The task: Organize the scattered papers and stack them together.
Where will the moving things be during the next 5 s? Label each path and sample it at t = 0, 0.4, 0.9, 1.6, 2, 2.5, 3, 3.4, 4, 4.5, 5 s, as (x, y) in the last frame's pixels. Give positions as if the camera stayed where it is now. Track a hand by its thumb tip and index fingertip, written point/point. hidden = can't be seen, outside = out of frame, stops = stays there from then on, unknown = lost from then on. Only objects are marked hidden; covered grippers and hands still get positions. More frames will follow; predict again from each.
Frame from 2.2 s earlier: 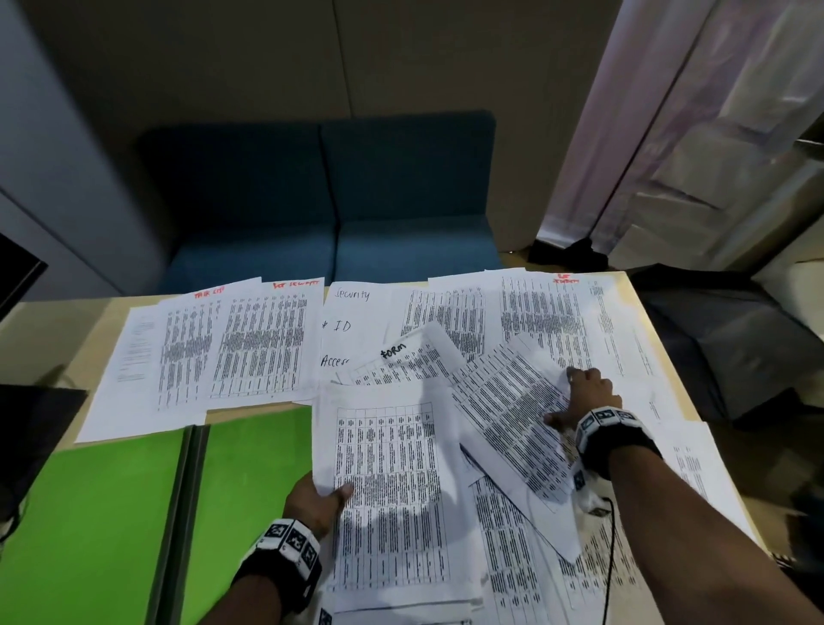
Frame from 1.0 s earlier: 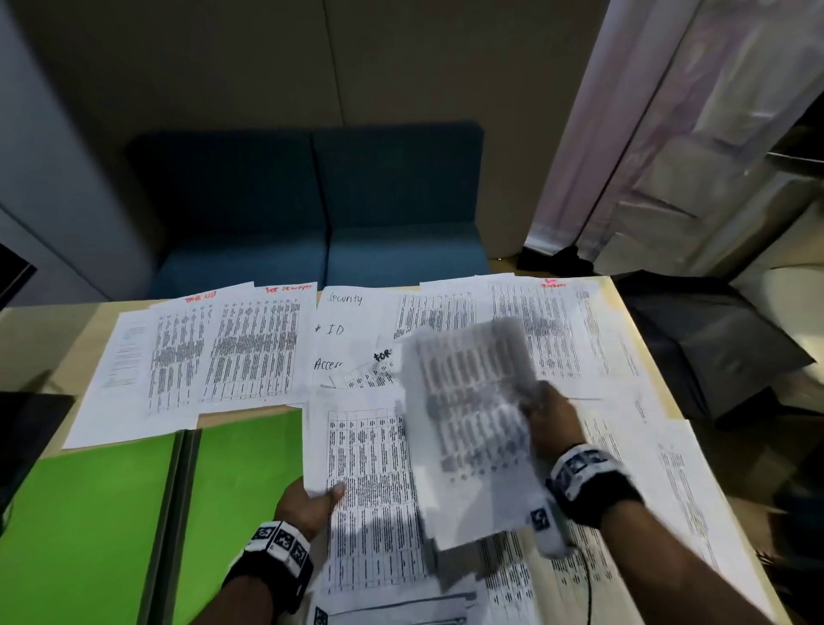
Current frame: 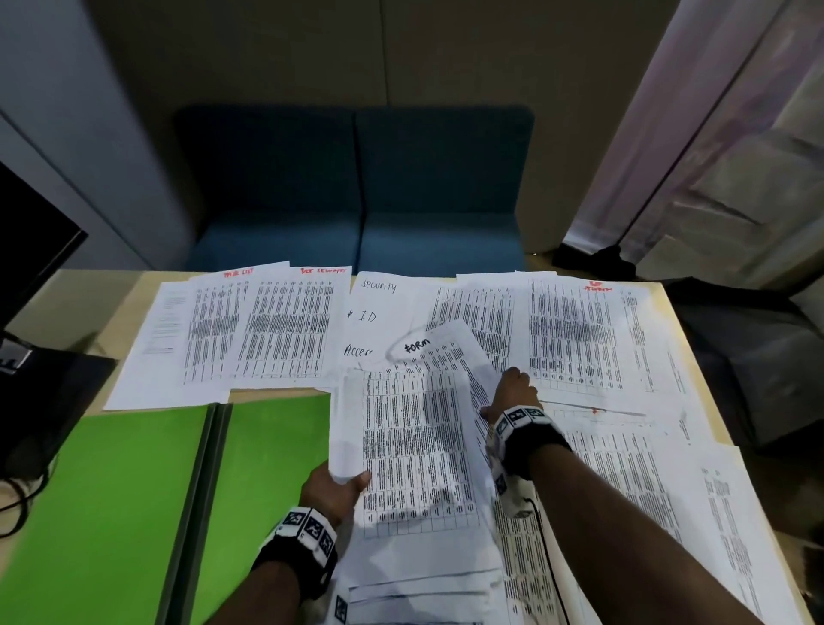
thick stack of printed papers: (415, 483) (411, 481) (414, 478) (413, 481) (399, 494) (395, 496) (402, 495) (402, 496) (403, 496) stops
printed table sheets: (415, 464) (412, 466) (415, 462) (415, 465) (393, 471) hidden hidden hidden hidden hidden hidden
bunch of sheets headed FORM: (453, 363) (461, 352) (453, 337) (526, 300) (496, 388) (377, 498) (390, 516) (403, 529) (412, 529) (422, 525) (417, 517)
printed table sheets: (618, 503) (618, 503) (618, 503) (618, 503) (618, 503) (618, 503) (618, 503) (612, 534) (617, 539) (557, 523) (545, 519)
right hand: (479, 413)/(510, 382) (508, 380)/(516, 387) (496, 363)/(521, 350) (589, 305)/(616, 284) (544, 365)/(565, 356) (435, 488)/(469, 427) (538, 468)/(559, 448) (635, 502)/(712, 505) (649, 511)/(694, 500) (596, 482)/(627, 487) (560, 484)/(611, 468)

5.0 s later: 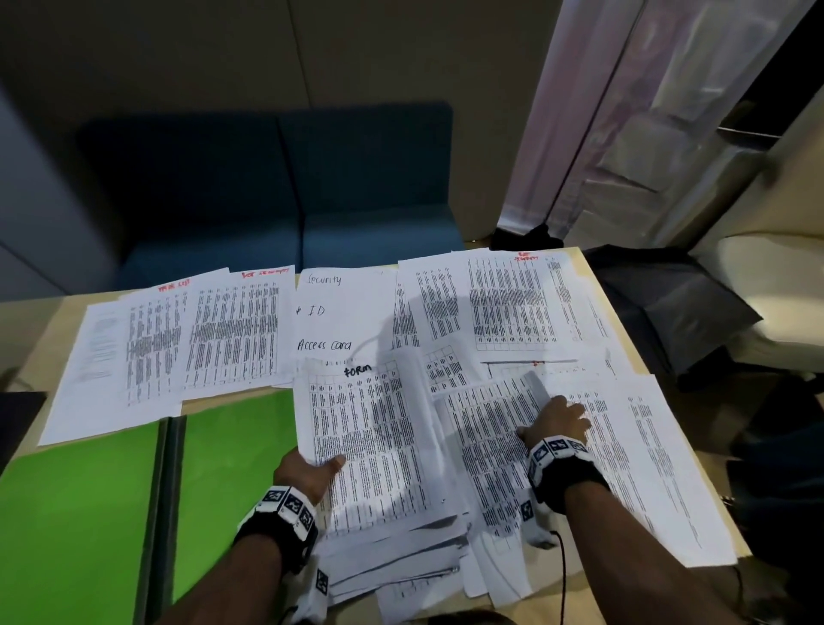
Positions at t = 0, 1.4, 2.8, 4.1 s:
thick stack of printed papers: (376, 466) (368, 470) (341, 462) (340, 463)
printed table sheets: (500, 457) (483, 346) (332, 444) (330, 450)
printed table sheets: hidden (484, 511) (448, 438) (443, 433)
left hand: (348, 452)/(306, 455) (350, 449)/(319, 456) (308, 465)/(292, 469) (306, 466)/(280, 482)
right hand: (514, 433)/(554, 411) (525, 299)/(541, 291) (446, 443)/(475, 419) (465, 409)/(492, 384)

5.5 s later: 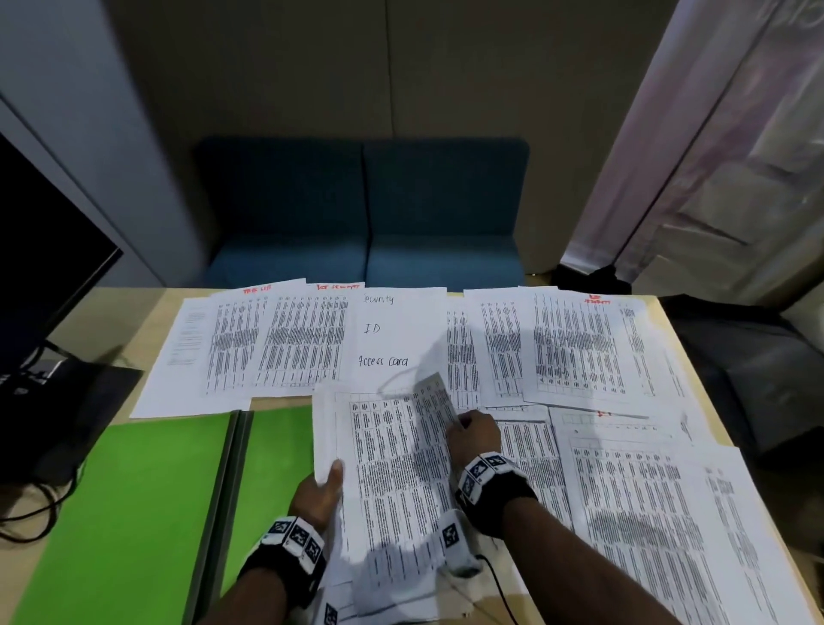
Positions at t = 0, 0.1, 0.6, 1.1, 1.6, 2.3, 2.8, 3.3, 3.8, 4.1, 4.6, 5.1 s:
thick stack of printed papers: (389, 496) (388, 493) (409, 474) (455, 481) (456, 482) (448, 483) (447, 484) (449, 485) (447, 485) (450, 484) (451, 485) (431, 483)
printed table sheets: (406, 483) (405, 478) (411, 459) (457, 463) (455, 466) (449, 469) (448, 470) (450, 471) (448, 471) (451, 470) (451, 471) (426, 466)
printed sheets with small red note: (637, 528) (637, 528) (637, 528) (637, 529) (639, 532) (634, 514) (673, 542) (688, 555) (692, 553) (698, 545) (624, 515) (550, 451)
left hand: (343, 455)/(338, 483) (339, 443)/(344, 482) (369, 465)/(357, 468) (410, 466)/(402, 459) (416, 470)/(396, 465) (411, 471)/(379, 480) (409, 470)/(378, 470) (411, 469)/(389, 472) (411, 456)/(376, 483) (422, 464)/(382, 476) (410, 471)/(376, 468) (418, 464)/(382, 473)
right hand: (451, 421)/(452, 425) (454, 418)/(456, 421) (453, 425)/(473, 403) (624, 467)/(650, 455) (635, 487)/(718, 494) (685, 469)/(703, 464) (744, 511)/(750, 514) (718, 497)/(766, 523) (721, 513)/(751, 517) (723, 504)/(752, 503) (660, 472)/(670, 461) (568, 396)/(581, 386)

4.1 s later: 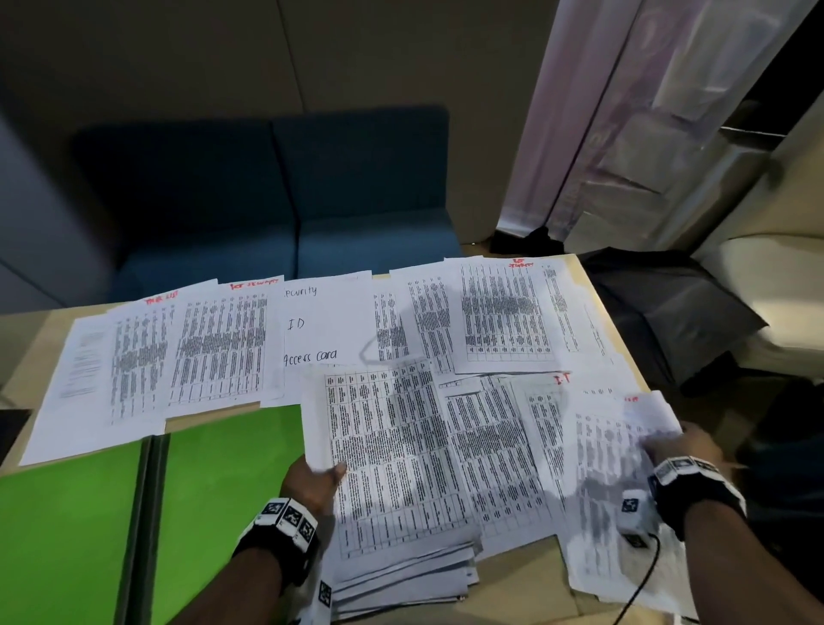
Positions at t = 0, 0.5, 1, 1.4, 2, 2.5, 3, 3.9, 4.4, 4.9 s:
thick stack of printed papers: (390, 472) (391, 472) (372, 473) (383, 482) (389, 481) (390, 479) (391, 479) (377, 485) (385, 511) (387, 481)
printed table sheets: (390, 457) (390, 457) (365, 458) hidden hidden hidden hidden hidden hidden hidden
printed sheets with small red note: (618, 487) (549, 473) (460, 433) (380, 465) (384, 468) (386, 466) (387, 466) (362, 476) hidden hidden
printed sheets headed IT: (547, 432) (547, 432) (547, 432) (547, 432) (594, 462) (614, 470) (621, 430) (413, 428) (402, 421) (384, 452)
left hand: (357, 458)/(321, 476) (347, 467)/(314, 469) (354, 458)/(321, 472) (355, 445)/(335, 458) (353, 459)/(334, 459) (352, 459)/(335, 460) (352, 460)/(333, 459) (353, 458)/(336, 460) (332, 431)/(338, 468) (351, 456)/(330, 471)
right hand: (640, 444)/(665, 438) (583, 425)/(592, 412) (486, 369)/(502, 356) (404, 392)/(425, 367) (590, 417)/(636, 411) (638, 458)/(675, 455) (670, 390)/(671, 394) (424, 388)/(426, 377) (457, 387)/(470, 390) (431, 430)/(436, 398)

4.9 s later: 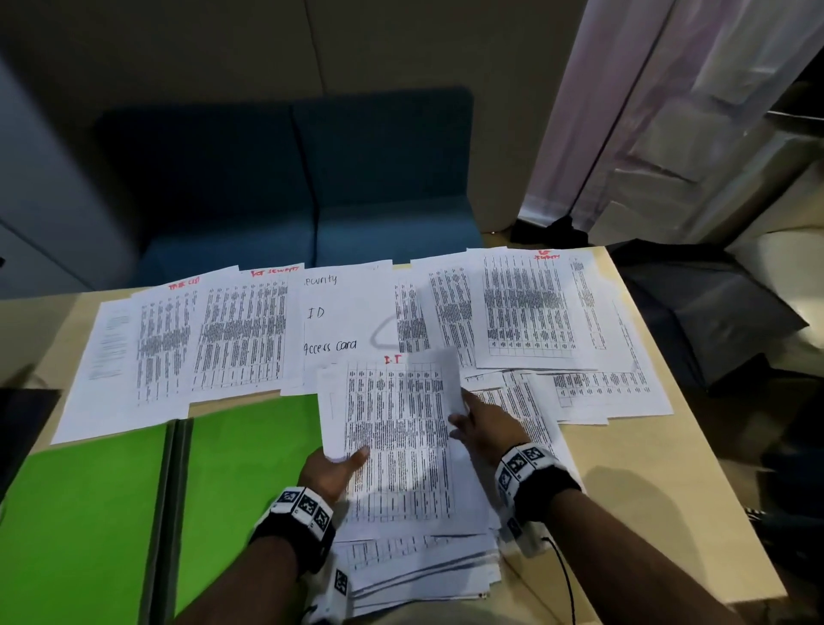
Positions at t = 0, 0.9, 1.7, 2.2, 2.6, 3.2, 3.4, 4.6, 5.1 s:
thick stack of printed papers: (406, 474) (406, 466) (403, 461) (406, 460) (402, 460) (390, 467) (407, 466) stops
printed sheets headed IT: (402, 445) (405, 427) (403, 422) (405, 423) (402, 432) (376, 443) hidden hidden hidden
printed sheets with red corner heading: (528, 307) (527, 302) (546, 302) (551, 275) (518, 316) (455, 388) (420, 413) (399, 435) (399, 438)
printed table sheets: (451, 309) (451, 309) (451, 309) (451, 309) (451, 309) (451, 309) (451, 309) (482, 301) (565, 340)
left hand: (370, 448)/(349, 461) (361, 442)/(348, 450) (363, 441)/(349, 452) (361, 443)/(347, 448) (366, 443)/(348, 445) (348, 409)/(354, 463) (361, 416)/(355, 450) (369, 450)/(351, 446) (367, 448)/(353, 473)
right hand: (451, 425)/(456, 392) (543, 350)/(587, 325) (578, 349)/(622, 336) (595, 318)/(605, 314) (585, 364)/(587, 351) (510, 417)/(519, 384) (477, 461)/(478, 408) (537, 332)/(548, 325) (603, 380)/(661, 372)

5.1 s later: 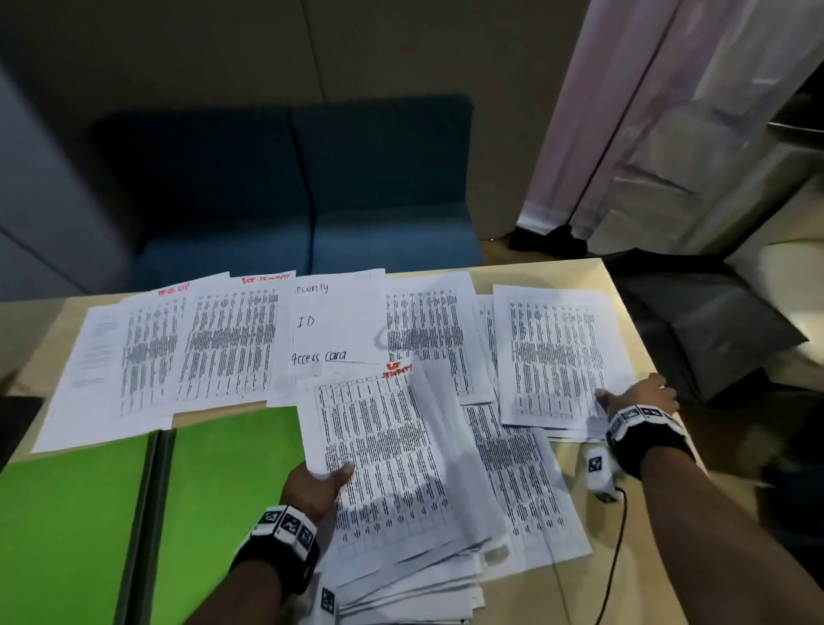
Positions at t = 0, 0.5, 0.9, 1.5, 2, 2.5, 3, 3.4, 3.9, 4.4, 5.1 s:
thick stack of printed papers: (393, 477) (392, 475) (376, 488) (387, 477) (349, 435) (323, 440) (327, 442) (328, 443) (327, 442) (327, 443) (314, 455)
printed sheets with red corner heading: (382, 457) (383, 458) (360, 460) hidden hidden hidden hidden hidden hidden hidden hidden
printed table sheets: (556, 357) (560, 336) (454, 394) (347, 515) (310, 471) (286, 454) (298, 446) (301, 443) (294, 440) (296, 446) hidden
single printed table sheet: (521, 477) (521, 477) (521, 477) (521, 477) (521, 477) (470, 483) (513, 429) (503, 407) (530, 404) (530, 341) (299, 414)
printed sheet headed FORM: hidden hidden (528, 358) (528, 358) (528, 358) (528, 358) (528, 358) (525, 367) (540, 388) (538, 315) (336, 403)
left hand: (353, 463)/(338, 489) (357, 462)/(337, 472) (354, 464)/(332, 479) (349, 468)/(336, 447) (315, 436)/(298, 436) (288, 439)/(270, 430) (288, 438)/(269, 440) (289, 437)/(269, 443) (286, 439)/(272, 445) (289, 440)/(275, 448) (279, 414)/(278, 431)
right hand: (597, 396)/(656, 389) (620, 363)/(627, 357) (521, 405)/(532, 385) (436, 466)/(476, 440) (390, 413)/(412, 399) (491, 456)/(542, 428) (549, 396)/(580, 387) (535, 383)/(596, 380) (576, 401)/(597, 404) (595, 324)/(598, 328) (382, 374)/(391, 392)

